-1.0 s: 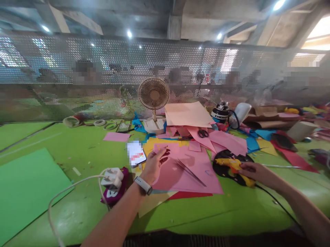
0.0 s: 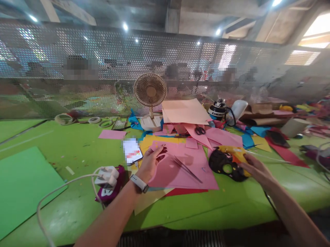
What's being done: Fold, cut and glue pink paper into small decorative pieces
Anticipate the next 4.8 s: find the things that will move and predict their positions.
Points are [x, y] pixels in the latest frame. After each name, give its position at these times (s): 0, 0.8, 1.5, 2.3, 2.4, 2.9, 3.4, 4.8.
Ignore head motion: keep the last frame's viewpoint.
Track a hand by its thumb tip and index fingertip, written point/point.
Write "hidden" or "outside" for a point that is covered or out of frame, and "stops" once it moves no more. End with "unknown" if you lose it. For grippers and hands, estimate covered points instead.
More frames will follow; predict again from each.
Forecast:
yellow hot glue gun: [218, 156] [197, 142] [196, 147] [196, 146] [196, 146] [196, 147] [196, 147] [223, 159]
left hand: [163, 147]/[164, 146] [161, 147]/[161, 145] [164, 147]/[163, 145] [164, 147]/[164, 145] [164, 148]/[164, 145] [164, 148]/[164, 146] [165, 148]/[164, 146] [158, 144]/[157, 143]

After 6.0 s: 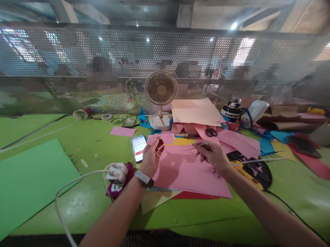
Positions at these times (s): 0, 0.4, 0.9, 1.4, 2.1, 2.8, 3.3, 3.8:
metal tweezers: [197, 146] [194, 147] [192, 147] [193, 147] [193, 147] [191, 151] stops
right hand: [197, 147]/[195, 147] [191, 148]/[188, 150] [189, 147]/[185, 148] [191, 146]/[188, 147] [190, 146]/[189, 147] [188, 152]/[185, 152] [191, 147]/[189, 149] [189, 150]/[187, 152]

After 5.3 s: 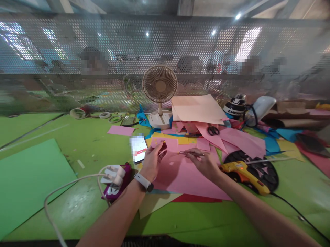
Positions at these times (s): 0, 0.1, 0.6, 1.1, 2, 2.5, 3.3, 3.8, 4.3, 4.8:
metal tweezers: [192, 153] [192, 153] [191, 154] [192, 153] [192, 151] [192, 149] [192, 148] stops
right hand: [188, 154]/[186, 153] [188, 155]/[186, 153] [188, 157]/[183, 155] [189, 154]/[185, 152] [189, 152]/[184, 152] [190, 149]/[186, 150] [189, 149]/[186, 149] [189, 148]/[186, 148] stops

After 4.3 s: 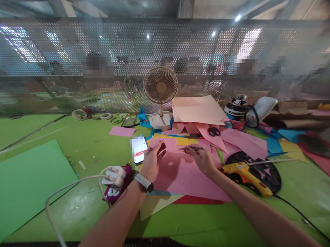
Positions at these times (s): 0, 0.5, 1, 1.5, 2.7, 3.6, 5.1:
metal tweezers: [192, 148] [193, 147] [202, 150] [200, 156] [202, 147] [204, 147] [206, 146]
small folded pink paper piece: [161, 148] [162, 147] [165, 149] [171, 152] stops
left hand: [162, 143]/[160, 142] [163, 143]/[161, 143] [166, 145]/[165, 145] [172, 149]/[171, 148] [176, 151]/[169, 147] [177, 152]/[174, 148] [177, 152]/[173, 148]
right hand: [189, 148]/[186, 149] [191, 147]/[187, 148] [199, 151]/[195, 148] [195, 159]/[190, 154] [203, 147]/[200, 144] [204, 146]/[202, 144] [206, 145]/[205, 143]

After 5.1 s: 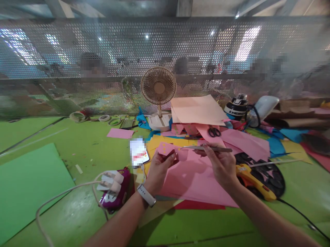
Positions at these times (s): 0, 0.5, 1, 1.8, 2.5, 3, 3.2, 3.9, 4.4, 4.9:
yellow hot glue gun: [247, 174] [247, 174] [247, 174] [247, 174] [247, 174] [247, 174] [247, 174] [243, 173] [246, 170] [233, 156]
metal tweezers: [206, 149] [204, 147] [206, 146] [204, 149] [203, 149] [204, 150] [202, 152] [194, 182] stops
small folded pink paper piece: [171, 155] [173, 157] [174, 158] [173, 160] [172, 160] [170, 153] [164, 150] stops
left hand: [175, 155]/[172, 151] [180, 158]/[177, 152] [182, 159]/[181, 153] [182, 160]/[175, 148] [182, 160]/[177, 148] [170, 151]/[172, 150] [162, 147]/[163, 145] [161, 146]/[161, 145] [163, 147]/[162, 146] [163, 148]/[164, 146]
right hand: [206, 148]/[205, 145] [198, 153]/[195, 140] [193, 156]/[190, 157] [191, 160]/[188, 162] [191, 160]/[189, 162] [197, 153]/[191, 149] [195, 156]/[191, 148] [246, 179]/[256, 181] [253, 177]/[256, 174] [232, 174]/[226, 163]

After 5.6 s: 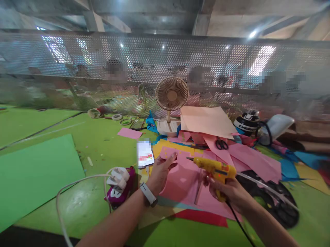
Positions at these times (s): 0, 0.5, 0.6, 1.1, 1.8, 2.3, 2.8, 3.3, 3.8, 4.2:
yellow hot glue gun: [218, 169] [215, 173] [215, 174] [215, 173] [214, 173] [214, 173] [214, 173] [215, 173] [213, 172] [240, 181]
left hand: [176, 156]/[175, 154] [178, 156]/[178, 155] [178, 157]/[178, 155] [179, 157]/[178, 156] [179, 158]/[179, 155] [179, 158]/[179, 156] [179, 158]/[180, 156] [179, 158]/[180, 157] [180, 159]/[180, 158] [176, 156]/[175, 152]
right hand: [208, 179]/[205, 178] [202, 178]/[206, 187] [202, 179]/[207, 187] [201, 178]/[207, 187] [200, 179]/[207, 186] [200, 179]/[207, 188] [200, 179]/[207, 189] [200, 180]/[207, 190] [200, 178]/[204, 185] [234, 179]/[234, 189]

